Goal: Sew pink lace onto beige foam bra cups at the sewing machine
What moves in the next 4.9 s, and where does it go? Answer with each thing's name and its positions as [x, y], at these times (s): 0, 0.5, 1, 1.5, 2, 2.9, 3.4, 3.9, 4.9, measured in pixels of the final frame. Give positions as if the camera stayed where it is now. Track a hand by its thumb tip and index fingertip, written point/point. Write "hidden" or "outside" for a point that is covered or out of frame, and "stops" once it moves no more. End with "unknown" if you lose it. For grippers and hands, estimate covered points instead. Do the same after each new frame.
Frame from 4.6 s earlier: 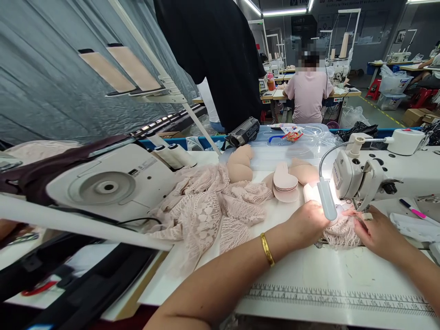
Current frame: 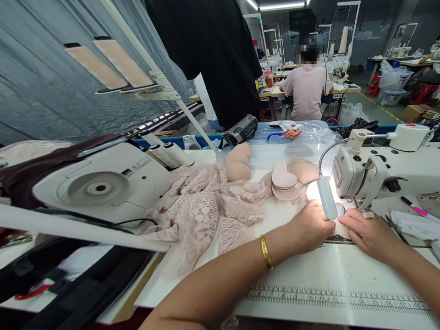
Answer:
pink lace-covered foam bra cup: [322, 198] [320, 189] stops
beige foam bra cup with pink lace: hidden hidden hidden [302, 329] [298, 294] [303, 254] [313, 266] [315, 235] [326, 227]
crescent-shaped foam pad: [282, 175] [282, 175] [282, 175] [282, 175] [282, 175] [285, 175] [311, 258] [312, 229] hidden
left hand: [330, 224]/[324, 235] [325, 213]/[324, 218] [258, 273]/[263, 261] [287, 314]/[290, 307] [283, 270]/[287, 273] [279, 175]/[285, 178] [305, 306]/[309, 299] [306, 239]/[304, 244] [327, 231]/[321, 235]

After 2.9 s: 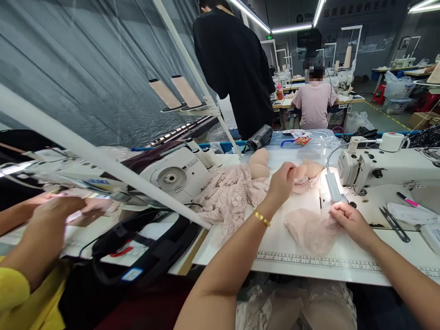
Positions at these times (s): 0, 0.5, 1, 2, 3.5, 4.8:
beige foam bra cup with pink lace: [313, 231] [320, 234] [322, 213] [331, 214] [331, 208] [318, 235]
crescent-shaped foam pad: [297, 172] [318, 231] [319, 211] hidden hidden hidden
left hand: [293, 171]/[298, 174] [315, 253]/[318, 250] [315, 218]/[314, 221] [332, 218]/[327, 221] [334, 208]/[331, 208] [316, 230]/[316, 219]
right hand: [331, 208]/[331, 217] [330, 219]/[330, 220] [341, 220]/[333, 222] [349, 219]/[339, 223] [349, 214]/[338, 214] [331, 251]/[325, 235]

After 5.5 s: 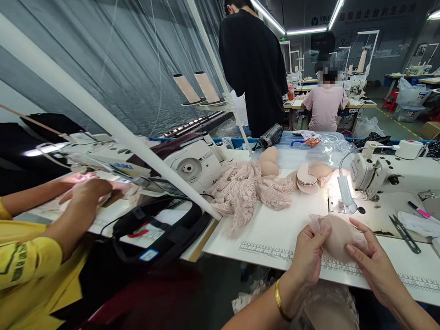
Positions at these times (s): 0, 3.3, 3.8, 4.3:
beige foam bra cup with pink lace: [340, 237] [349, 231] [348, 221] [347, 220]
right hand: [348, 242]/[350, 219] [363, 220]/[355, 229] [369, 213]/[361, 217] [370, 213]/[362, 218]

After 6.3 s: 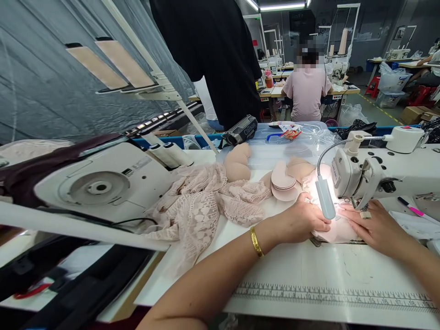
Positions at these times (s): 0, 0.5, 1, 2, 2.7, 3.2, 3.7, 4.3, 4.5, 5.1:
beige foam bra cup with pink lace: [335, 225] [336, 220] [334, 222] [334, 222] [337, 223] [336, 224] [338, 220] [334, 215] [334, 215] [329, 206]
right hand: [352, 223]/[339, 223] [347, 215]/[338, 213] [348, 230]/[340, 233] [347, 219]/[334, 216] [351, 215]/[345, 212] [351, 217]/[346, 212] [353, 218]/[349, 215] [347, 231]/[339, 232] [345, 235]/[337, 239] [344, 223]/[338, 221]

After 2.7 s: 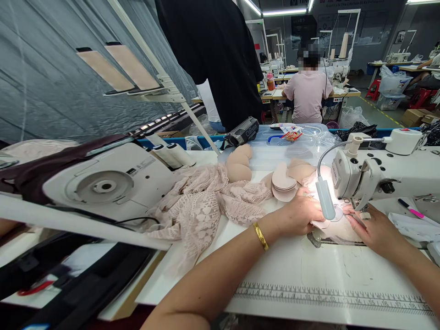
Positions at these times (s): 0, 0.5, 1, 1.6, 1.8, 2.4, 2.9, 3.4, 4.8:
beige foam bra cup with pink lace: [337, 225] [337, 225] [338, 221] [335, 216] [334, 216] [329, 208] [318, 186] [303, 182] [321, 222]
left hand: [311, 220]/[315, 226] [313, 222]/[319, 226] [314, 219]/[320, 223] [319, 221]/[318, 226] [322, 226]/[319, 231] [322, 219]/[319, 223] [313, 170]/[316, 167] [283, 169]/[284, 174] [312, 219]/[313, 224]
right hand: [352, 217]/[346, 214] [351, 218]/[346, 213] [353, 219]/[349, 217] [348, 232]/[339, 233] [345, 236]/[338, 240] [344, 224]/[338, 222] [345, 222]/[339, 215] [345, 220]/[339, 215] [341, 227]/[329, 227]

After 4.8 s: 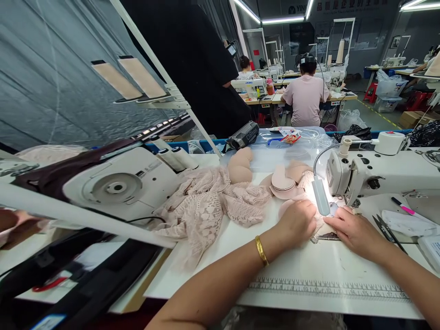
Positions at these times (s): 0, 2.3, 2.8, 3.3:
pink lace fabric piece: [204, 209] [194, 203] [191, 222] [198, 224]
left hand: [309, 217]/[310, 222] [219, 212]/[220, 207] [181, 192]/[176, 195] [268, 229]/[266, 209]

